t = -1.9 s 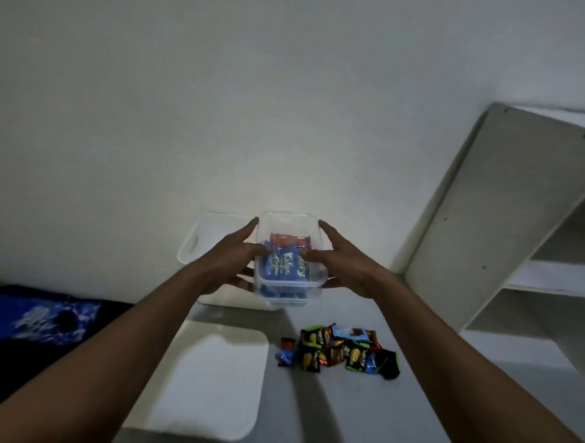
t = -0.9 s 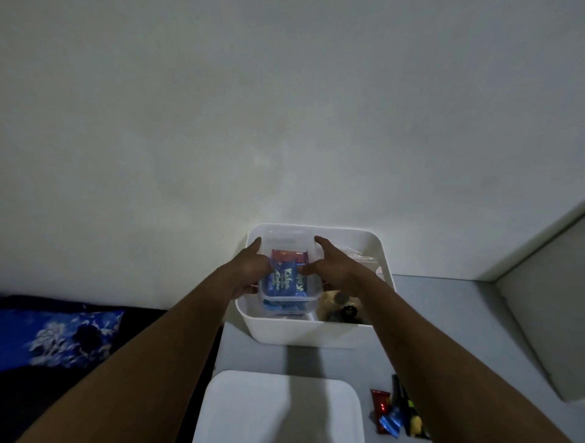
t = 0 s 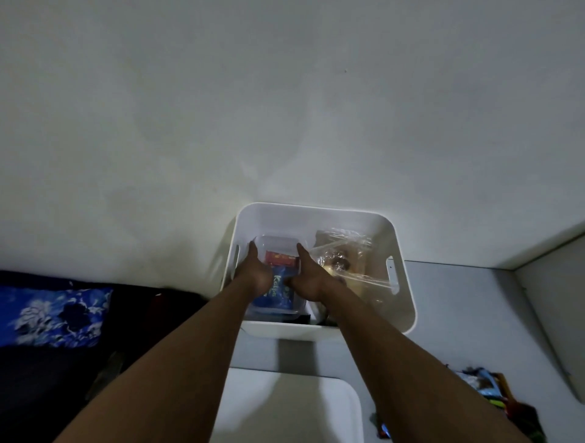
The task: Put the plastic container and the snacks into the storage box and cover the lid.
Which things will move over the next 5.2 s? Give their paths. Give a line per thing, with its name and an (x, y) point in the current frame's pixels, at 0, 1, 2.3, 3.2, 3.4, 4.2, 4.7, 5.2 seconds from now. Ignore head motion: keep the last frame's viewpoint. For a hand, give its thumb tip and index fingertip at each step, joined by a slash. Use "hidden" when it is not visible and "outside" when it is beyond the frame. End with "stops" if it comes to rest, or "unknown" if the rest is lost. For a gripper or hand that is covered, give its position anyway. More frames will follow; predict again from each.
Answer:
clear plastic container with snacks: (277, 277) (273, 262) stops
handful of dark snack packets: (427, 414) (427, 414) (479, 397) (320, 272) (329, 281) hidden hidden hidden
handful of light blue and black snack packets: (482, 384) (482, 384) (510, 370) (349, 297) hidden hidden hidden hidden
blue snack packet with white lettering: hidden hidden (478, 411) (478, 411) (478, 411) (478, 411) (462, 395) (480, 355)
left hand: (264, 270)/(251, 243) (424, 307)/(415, 275) (500, 409)/(476, 386) (332, 277)/(321, 269) (349, 282)/(331, 273) (455, 440)/(426, 393) (448, 400)/(424, 362) (459, 388)/(440, 386)
right hand: (291, 280)/(293, 247) (475, 308)/(467, 277) (516, 386)/(517, 373) (359, 315)/(353, 281) (371, 300)/(366, 269) (482, 401)/(495, 354) (455, 406)/(455, 359) (478, 364)/(475, 349)

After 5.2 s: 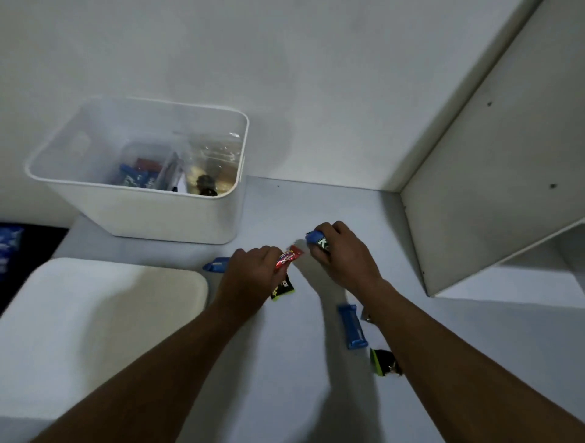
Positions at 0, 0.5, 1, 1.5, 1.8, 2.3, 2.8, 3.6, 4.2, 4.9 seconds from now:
white storage box lid: (96, 333) (96, 333) (96, 333) (96, 333) (96, 333) (96, 333) (96, 333) (96, 333) (96, 333) (69, 348)
red snack packet: (287, 258) (153, 86) hidden hidden hidden hidden hidden hidden hidden hidden
blue snack packet with white lettering: (318, 240) (204, 121) hidden hidden hidden hidden hidden hidden hidden hidden
blue snack packet: (352, 326) (352, 326) (352, 326) (352, 326) (352, 326) (321, 307) (296, 280) (188, 184) (188, 184) hidden
black and green snack packet: (282, 288) (282, 288) (282, 288) (282, 288) (282, 288) (296, 282) hidden hidden hidden hidden
pair of black and green snack packets: (384, 360) (384, 360) (384, 360) (384, 360) (379, 322) (381, 320) (369, 259) hidden hidden hidden
left hand: (284, 262)/(273, 264) (136, 67)/(142, 90) (158, 130)/(152, 118) (298, 276)/(292, 250) (347, 311)/(323, 276) (325, 317)/(312, 293) (300, 294)/(296, 282) (162, 137)/(152, 112) (27, 270)/(20, 234) (12, 337)/outside
right hand: (311, 245)/(316, 235) (184, 120)/(205, 123) (194, 134)/(211, 124) (334, 261)/(347, 239) (367, 326)/(370, 301) (368, 320)/(377, 312) (347, 253)/(359, 246) (166, 120)/(188, 124) (130, 235)/(171, 201) (136, 352)/(187, 339)

